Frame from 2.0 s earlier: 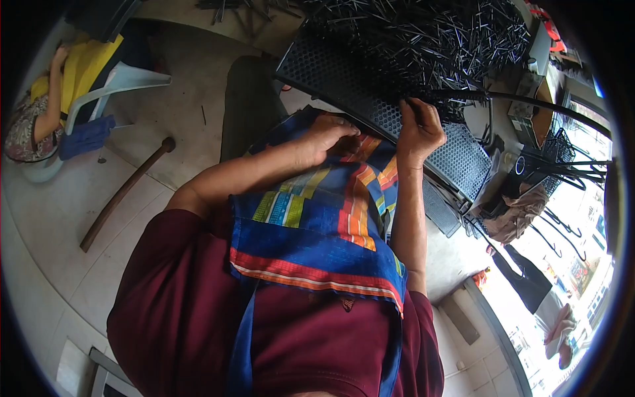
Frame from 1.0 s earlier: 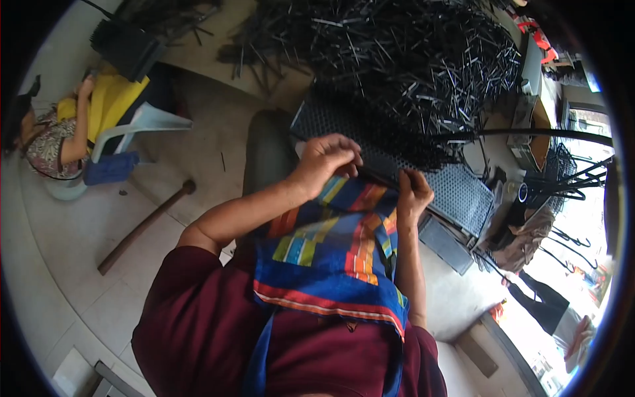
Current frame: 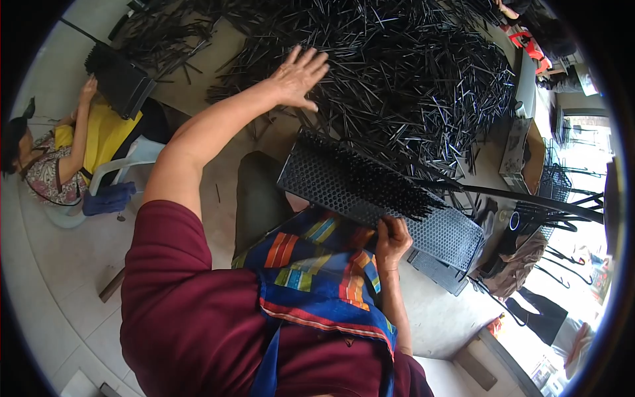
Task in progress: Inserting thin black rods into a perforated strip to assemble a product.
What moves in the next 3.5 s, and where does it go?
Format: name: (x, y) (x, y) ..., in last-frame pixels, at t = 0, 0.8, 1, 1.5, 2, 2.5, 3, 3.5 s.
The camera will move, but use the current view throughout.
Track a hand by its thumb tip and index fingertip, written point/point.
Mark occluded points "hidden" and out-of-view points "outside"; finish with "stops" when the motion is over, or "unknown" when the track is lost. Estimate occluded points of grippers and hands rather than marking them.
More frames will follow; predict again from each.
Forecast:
black perforated metal rack: (381, 200) (385, 201) (387, 201) (396, 204) (397, 206) (400, 209) (411, 217) (411, 217)
bundle of thin black rods: hidden hidden hidden hidden (359, 33) (361, 48) (422, 65) (440, 75)
left hand: (312, 104)/(328, 63) (308, 89)/(338, 67) (308, 88)/(337, 63) (312, 79)/(333, 58) (362, 61)/(353, 43) (373, 51)/(368, 50) (440, 81)/(434, 71) (460, 85)/(446, 71)
right hand: (384, 222)/(386, 220) (381, 222)/(384, 220) (378, 223)/(381, 220) (377, 221)/(380, 218) (376, 220)/(380, 216) (379, 226)/(382, 219) (447, 117)/(461, 96) (442, 112)/(450, 96)

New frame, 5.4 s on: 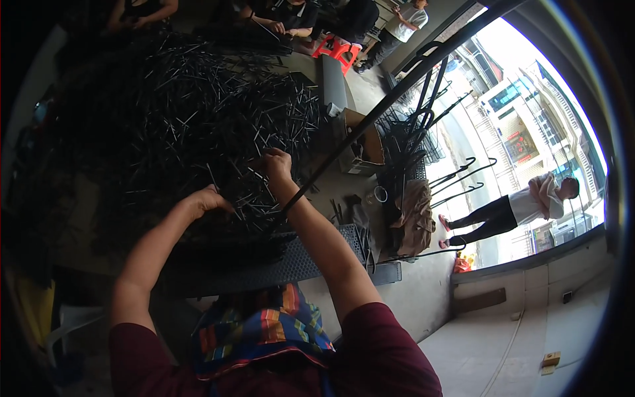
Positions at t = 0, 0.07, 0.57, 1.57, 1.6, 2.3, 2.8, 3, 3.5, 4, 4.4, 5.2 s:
bundle of thin black rods: (228, 197) (221, 192) (246, 148) (217, 189) (214, 187) (131, 214) (143, 204) (175, 240) (245, 316) (241, 303) (236, 299) (231, 300)
left hand: (232, 206)/(233, 200) (225, 198)/(225, 191) (259, 149)/(252, 144) (222, 211)/(219, 191) (217, 209)/(212, 190) (146, 219)/(144, 215) (153, 206)/(153, 205) (187, 247)/(190, 234) (258, 332)/(261, 316) (255, 313)/(255, 300) (249, 306)/(247, 298) (246, 307)/(243, 299)
right hand: (258, 152)/(258, 149) (258, 151)/(262, 148) (268, 139)/(250, 148) (260, 154)/(263, 149) (261, 156)/(266, 149) (295, 239)/(297, 225) (238, 305)/(235, 301) (232, 283)/(229, 270) (261, 297)/(249, 291) (259, 298)/(259, 298) (266, 293)/(266, 293) (264, 261)/(266, 258)

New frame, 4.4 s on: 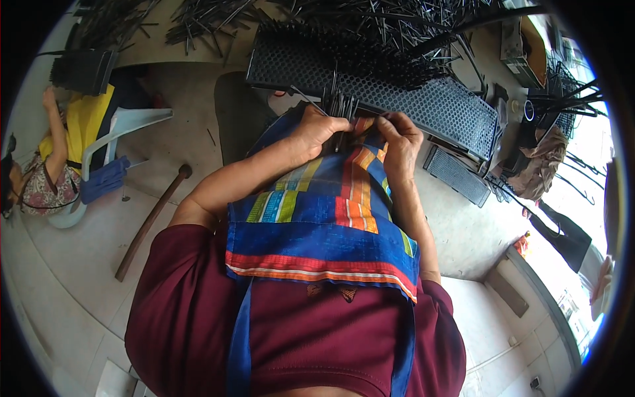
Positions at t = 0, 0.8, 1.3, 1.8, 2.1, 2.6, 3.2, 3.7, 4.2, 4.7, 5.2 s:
right hand: (382, 118)/(381, 119) (398, 81)/(401, 78) (394, 85)/(398, 81) (387, 78)/(388, 71) (384, 78)/(383, 64) (367, 101)/(376, 83) (413, 88)/(414, 85) (394, 84)/(396, 78) (393, 86)/(394, 79) (363, 113)/(365, 116) (390, 107)/(390, 108)

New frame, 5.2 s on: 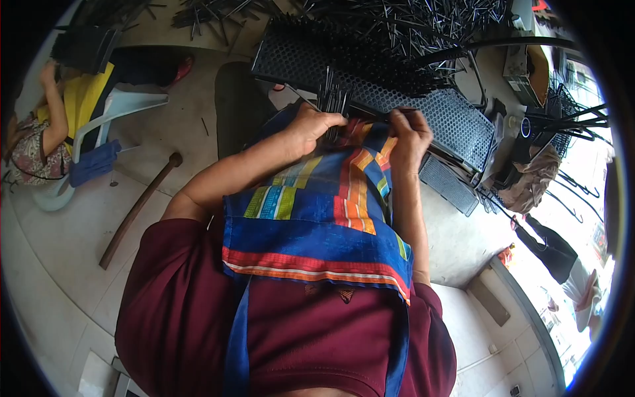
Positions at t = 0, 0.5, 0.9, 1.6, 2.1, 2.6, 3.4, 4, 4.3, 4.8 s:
bundle of thin black rods: (332, 105) (339, 110) (337, 109) (339, 109) (339, 107) (338, 107) (338, 109) (345, 114) (334, 105) (340, 109)
thin black rod: (387, 112) (414, 94) hidden hidden hidden hidden hidden hidden hidden hidden
thin black rod: hidden hidden hidden hidden hidden hidden hidden (369, 116) (407, 114) (420, 102)
left hand: (345, 121)/(345, 115) (349, 129)/(351, 119) (349, 127)/(348, 121) (349, 129)/(351, 116) (349, 126)/(352, 120) (351, 127)/(352, 117) (351, 129)/(351, 118) (359, 136)/(365, 122) (346, 125)/(347, 115) (349, 127)/(349, 124)
right hand: (394, 112)/(394, 113) (418, 98)/(420, 94) (416, 98)/(419, 94) (413, 98)/(415, 93) (418, 99)/(420, 93) (414, 95)/(416, 90) (417, 97)/(418, 89) (369, 117)/(371, 115) (425, 110)/(424, 109) (430, 103)/(431, 98)

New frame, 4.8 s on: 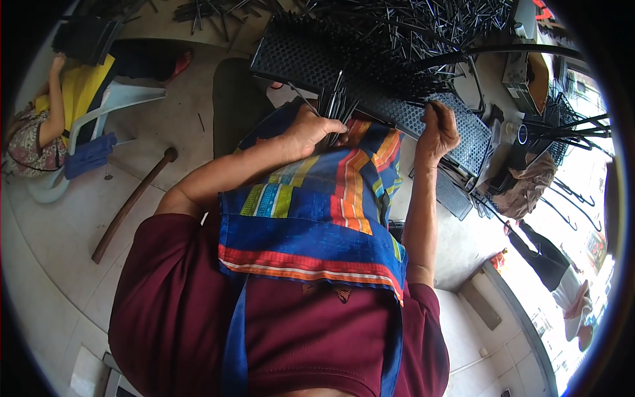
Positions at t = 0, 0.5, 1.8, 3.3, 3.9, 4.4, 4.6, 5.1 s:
black perforated metal rack: (374, 91) (374, 91) (392, 86) (357, 76) stops
bundle of thin black rods: (337, 109) (332, 106) (290, 84) (270, 79) (264, 81) (268, 83) (265, 80) (274, 86)
thin black rod: hidden hidden hidden hidden hidden (287, 72) (300, 67) (315, 25)
left hand: (346, 127)/(346, 124) (344, 123)/(345, 120) (298, 99)/(300, 96) (284, 95)/(287, 92) (282, 93)/(284, 92) (287, 94)/(288, 85) (283, 89)/(285, 85) (288, 94)/(290, 93)
right hand: (428, 106)/(429, 102) (421, 102)/(424, 95) (429, 105)/(442, 95) (306, 30)/(304, 25) (290, 26)/(292, 20) (288, 72)/(289, 72) (303, 57)/(303, 55) (317, 28)/(317, 22)

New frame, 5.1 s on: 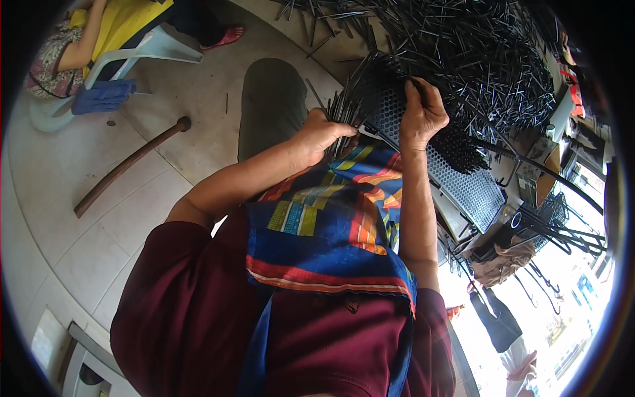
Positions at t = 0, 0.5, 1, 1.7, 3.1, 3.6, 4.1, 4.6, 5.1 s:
thin black rod: hidden hidden hidden hidden hidden hidden hidden (373, 128) (420, 112)
left hand: (354, 130)/(355, 129) (356, 127)/(357, 126) (358, 129)/(361, 124) (357, 135)/(360, 133) (356, 133)/(357, 133) (360, 132)/(362, 132) (360, 129)/(363, 130) (366, 136)/(369, 133) (357, 135)/(358, 138)
right hand: (408, 84)/(411, 79) (399, 76)/(403, 73) (393, 76)/(393, 70) (405, 99)/(407, 95) (426, 106)/(430, 101) (413, 93)/(418, 88) (410, 96)/(414, 91) (383, 124)/(383, 125) (427, 113)/(427, 108)

